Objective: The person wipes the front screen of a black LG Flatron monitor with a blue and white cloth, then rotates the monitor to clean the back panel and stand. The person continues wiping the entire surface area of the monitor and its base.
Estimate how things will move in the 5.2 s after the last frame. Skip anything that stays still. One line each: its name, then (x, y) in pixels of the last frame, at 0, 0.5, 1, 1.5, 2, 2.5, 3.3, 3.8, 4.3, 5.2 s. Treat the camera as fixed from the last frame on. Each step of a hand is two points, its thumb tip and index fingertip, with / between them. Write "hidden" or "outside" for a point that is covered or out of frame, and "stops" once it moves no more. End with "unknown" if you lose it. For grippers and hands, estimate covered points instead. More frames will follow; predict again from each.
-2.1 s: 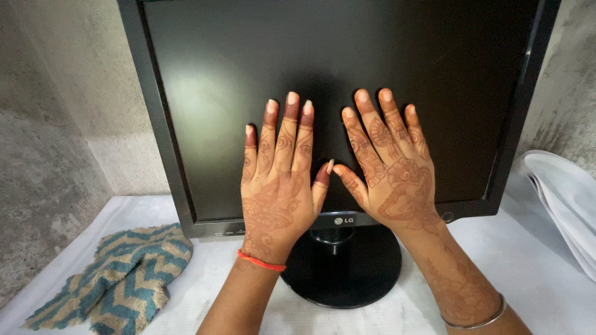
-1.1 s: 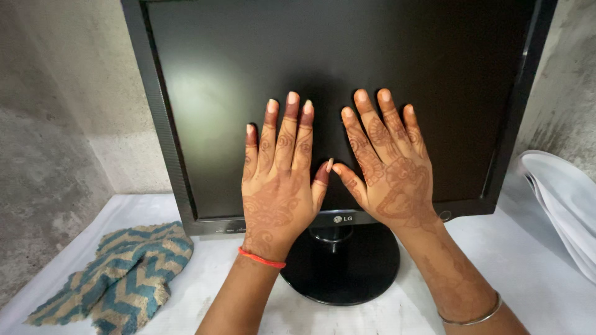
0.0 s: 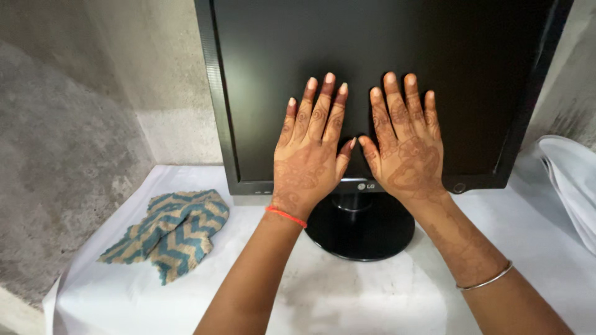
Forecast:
blue and white zigzag cloth: (173, 232) (173, 232) (173, 232) (181, 237) (195, 202) (329, 139) (366, 143) (378, 128) (377, 112) (379, 115)
left hand: (354, 141)/(342, 87) (260, 176)/(246, 125) (180, 225)/(153, 175) (152, 244)/(161, 214) (178, 209)/(176, 172) (315, 177)/(320, 145) (362, 181)/(335, 111) (372, 197)/(330, 110) stops
right hand: (359, 139)/(375, 90) (258, 184)/(257, 138) (164, 223)/(149, 194) (200, 229)/(180, 218) (193, 213)/(179, 193) (323, 139)/(319, 108) (367, 150)/(355, 129) (378, 132)/(365, 112) (391, 111)/(377, 97) (388, 116)/(374, 94)

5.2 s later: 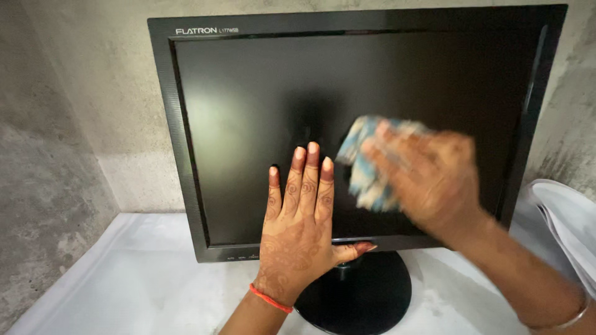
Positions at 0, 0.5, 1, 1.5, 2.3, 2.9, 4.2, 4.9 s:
blue and white zigzag cloth: (377, 160) (396, 114) (412, 107) (422, 114) (373, 208) (370, 211) (360, 176) (293, 208)
left hand: (373, 254)/(322, 158) (374, 252)/(324, 158) (374, 250)/(326, 158) (376, 250)/(329, 159) (366, 251)/(327, 158) (376, 244)/(327, 159) (266, 200)/(213, 160) (214, 182)/(206, 187)
right hand: (386, 160)/(371, 139) (405, 122)/(396, 91) (418, 116)/(411, 84) (441, 129)/(427, 102) (359, 224)/(361, 188) (365, 238)/(351, 215) (347, 205)/(341, 186) (292, 218)/(276, 211)

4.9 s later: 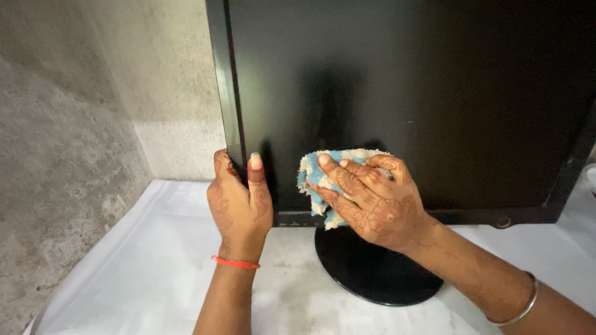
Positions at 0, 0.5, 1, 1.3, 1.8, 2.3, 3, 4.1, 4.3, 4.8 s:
blue and white zigzag cloth: (333, 181) (343, 181) (302, 173) (326, 61) (268, 37) (283, 183) (398, 160) (248, 24) (276, 2) (585, 18)
left hand: (257, 152)/(245, 158) (257, 155)/(243, 157) (258, 167)/(244, 158) (253, 175)/(240, 155) (252, 185)/(236, 151) (249, 186)/(242, 154) (261, 179)/(238, 148) (277, 180)/(242, 148) (274, 177)/(242, 151) (279, 182)/(241, 152)
right hand: (332, 191)/(316, 183) (342, 185)/(330, 173) (299, 206)/(283, 181) (317, 94)/(311, 57) (263, 66)/(255, 31) (287, 211)/(273, 200) (396, 196)/(396, 156) (243, 51)/outside (262, 41)/outside (550, 49)/outside

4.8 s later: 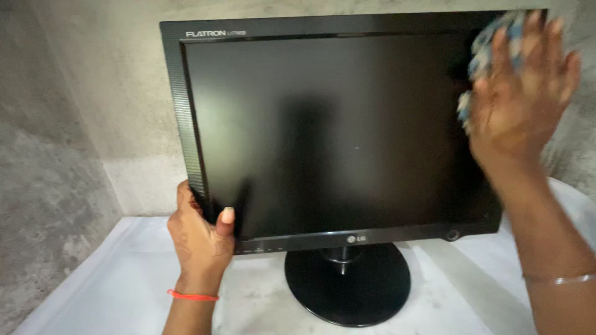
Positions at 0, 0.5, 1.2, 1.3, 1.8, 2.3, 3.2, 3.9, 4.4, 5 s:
blue and white zigzag cloth: (494, 58) (432, 111) (369, 151) (374, 139) (354, 159) (383, 164) (326, 220) (325, 222) (228, 181) (374, 119)
left hand: (233, 208)/(203, 179) (238, 205)/(206, 179) (239, 204)/(206, 176) (237, 205)/(207, 179) (235, 204)/(205, 179) (235, 207)/(209, 183) (223, 198)/(205, 180) (184, 208)/(204, 171) (190, 208)/(209, 179) (206, 208)/(205, 177)
right hand: (472, 82)/(492, 32) (420, 128)/(432, 105) (369, 153)/(365, 143) (366, 148)/(364, 138) (353, 171)/(349, 161) (373, 183)/(373, 167) (333, 242)/(303, 232) (331, 266)/(304, 241) (228, 220)/(185, 202) unknown

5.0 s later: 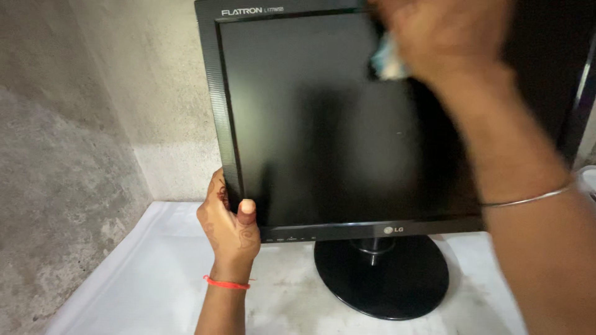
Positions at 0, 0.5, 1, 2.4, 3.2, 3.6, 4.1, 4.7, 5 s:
blue and white zigzag cloth: (424, 104) (571, 41) (490, 169) (458, 96) (385, 182) (447, 105) (420, 83) (528, 139) (507, 45)
left hand: (249, 201)/(241, 169) (254, 193)/(239, 169) (263, 190)/(245, 172) (268, 193)/(246, 167) (267, 191)/(243, 165) (268, 193)/(243, 165) (266, 191)/(244, 168) (273, 190)/(243, 167) (274, 192)/(243, 164)

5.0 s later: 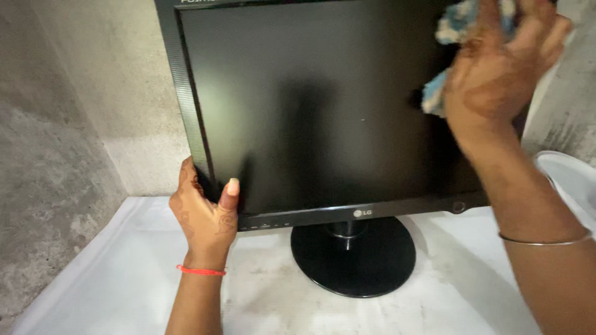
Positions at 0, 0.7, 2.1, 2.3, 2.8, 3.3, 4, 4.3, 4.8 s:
blue and white zigzag cloth: (461, 37) (220, 77) (258, 100) (201, 79) (396, 32) (499, 41) (471, 52) (328, 38) (211, 128)
left hand: (238, 179)/(211, 153) (226, 187)/(204, 148) (226, 185)/(207, 149) (228, 184)/(205, 150) (227, 183)/(208, 153) (227, 179)/(209, 153) (217, 181)/(210, 156) (213, 186)/(208, 153) (189, 191)/(209, 169)
right hand: (482, 58)/(478, 8) (216, 99)/(191, 72) (261, 120)/(250, 95) (189, 101)/(165, 69) outside (487, 75)/(519, 22) (441, 84)/(474, 27) (317, 67)/outside (186, 170)/(171, 118)

